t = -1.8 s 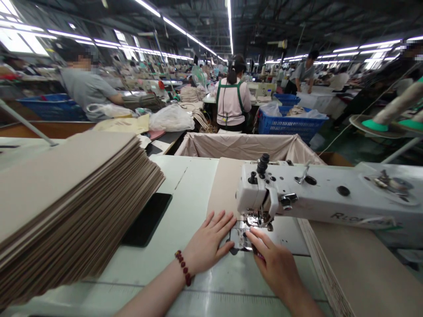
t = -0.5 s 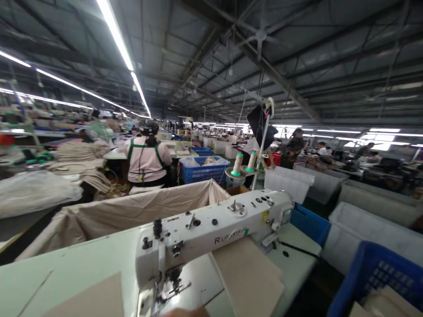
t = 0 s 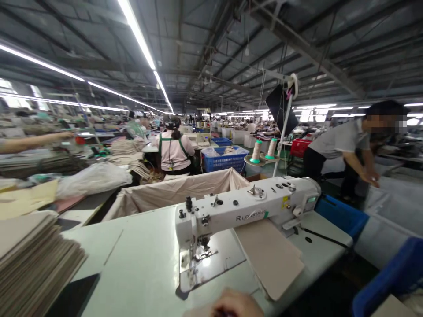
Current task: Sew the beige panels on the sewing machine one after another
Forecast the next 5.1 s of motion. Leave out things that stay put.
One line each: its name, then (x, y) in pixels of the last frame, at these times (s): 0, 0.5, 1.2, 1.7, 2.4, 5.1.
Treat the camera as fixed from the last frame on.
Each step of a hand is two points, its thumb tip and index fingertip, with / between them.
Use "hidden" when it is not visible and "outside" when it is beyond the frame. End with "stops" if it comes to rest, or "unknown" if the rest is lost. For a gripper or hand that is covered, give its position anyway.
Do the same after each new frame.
beige fabric panel: (268, 254) (268, 254) (268, 254) (268, 254) (268, 254) outside
small thread snips: hidden (266, 309) (258, 311) outside outside hidden

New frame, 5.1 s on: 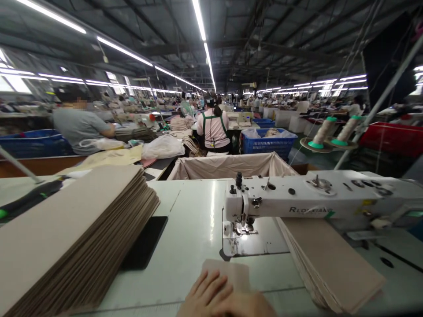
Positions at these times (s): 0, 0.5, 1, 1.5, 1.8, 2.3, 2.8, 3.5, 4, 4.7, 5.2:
beige fabric panel: (226, 291) (218, 282) (219, 278) (219, 277) (218, 267) (217, 252) (218, 236) (218, 216) (219, 205) (219, 203) (209, 219)
left hand: (223, 310)/(235, 285) (218, 264)/(225, 244) (221, 259)/(227, 240) (220, 260)/(226, 241) (220, 260)/(226, 242) (220, 259)/(226, 241) (219, 259)/(226, 243) (222, 262)/(229, 244) (225, 250)/(230, 231) (225, 247)/(229, 229) (216, 233)/(217, 222)

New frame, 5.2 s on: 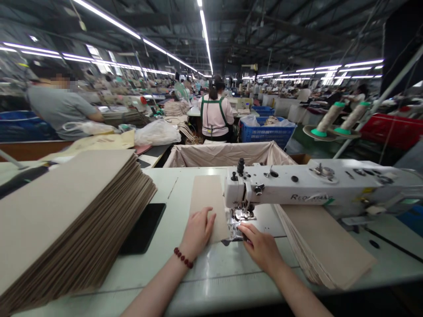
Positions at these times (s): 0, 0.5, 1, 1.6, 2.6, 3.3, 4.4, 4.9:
beige fabric panel: (208, 206) (196, 289) (221, 265) (225, 263) (228, 263) (226, 264) outside outside
small thread snips: (243, 236) (273, 272) (274, 276) (273, 276) (276, 302) (277, 310) hidden (361, 316)
left hand: (215, 220)/(215, 209) (205, 315)/(222, 315) (263, 306)/(269, 298) (260, 298)/(267, 303) (268, 293)/(271, 300) (262, 296)/(257, 300) (134, 313)/(144, 314) (96, 296)/(108, 277)
right hand: (249, 240)/(238, 227) (268, 271)/(259, 257) (281, 285)/(267, 262) (282, 284)/(268, 259) (281, 313)/(278, 314) (277, 306)/(266, 295) unknown

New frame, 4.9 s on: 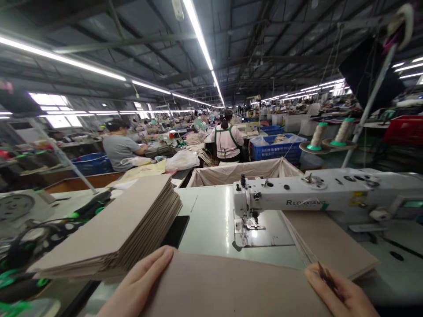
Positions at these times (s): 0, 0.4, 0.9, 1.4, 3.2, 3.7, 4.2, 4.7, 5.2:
beige fabric panel: (238, 289) (181, 246) (130, 208) (120, 213) stops
beige fabric panel: (330, 241) (330, 241) (330, 241) (330, 241) hidden (262, 266) (231, 279) (232, 276) (232, 262)
small thread snips: (328, 279) (267, 247) (265, 245) (267, 237) hidden hidden hidden hidden hidden
right hand: (300, 268)/(296, 275) (255, 243)/(251, 243) (254, 243)/(254, 249) (262, 226)/(257, 231) unknown

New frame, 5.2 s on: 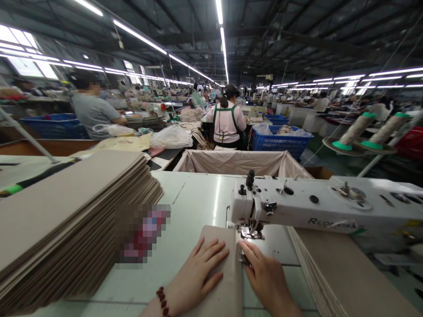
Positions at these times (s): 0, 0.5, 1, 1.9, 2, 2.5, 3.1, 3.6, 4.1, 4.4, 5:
beige fabric panel: (217, 277) (218, 275) (219, 270) (218, 247) (218, 245) (221, 230) (220, 213) (223, 202) stops

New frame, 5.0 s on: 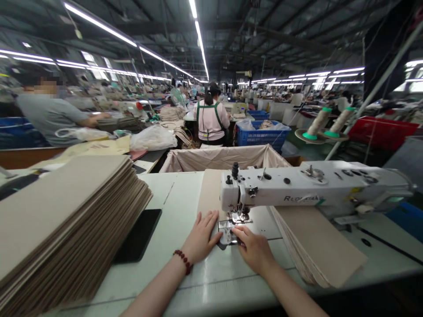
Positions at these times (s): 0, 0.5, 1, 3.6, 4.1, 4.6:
beige fabric panel: (211, 195) (191, 275) (196, 279) (12, 226) (55, 204) (55, 204)
beige fabric panel: (319, 240) (319, 240) (319, 240) hidden hidden (220, 270)
small thread snips: hidden (260, 269) (290, 307) hidden hidden hidden
left hand: (220, 229)/(219, 212) (184, 287)/(199, 259) (255, 313)/(260, 287) outside/(11, 272) unknown
right hand: (244, 244)/(232, 230) (262, 272)/(250, 257) (280, 302)/(269, 284) unknown

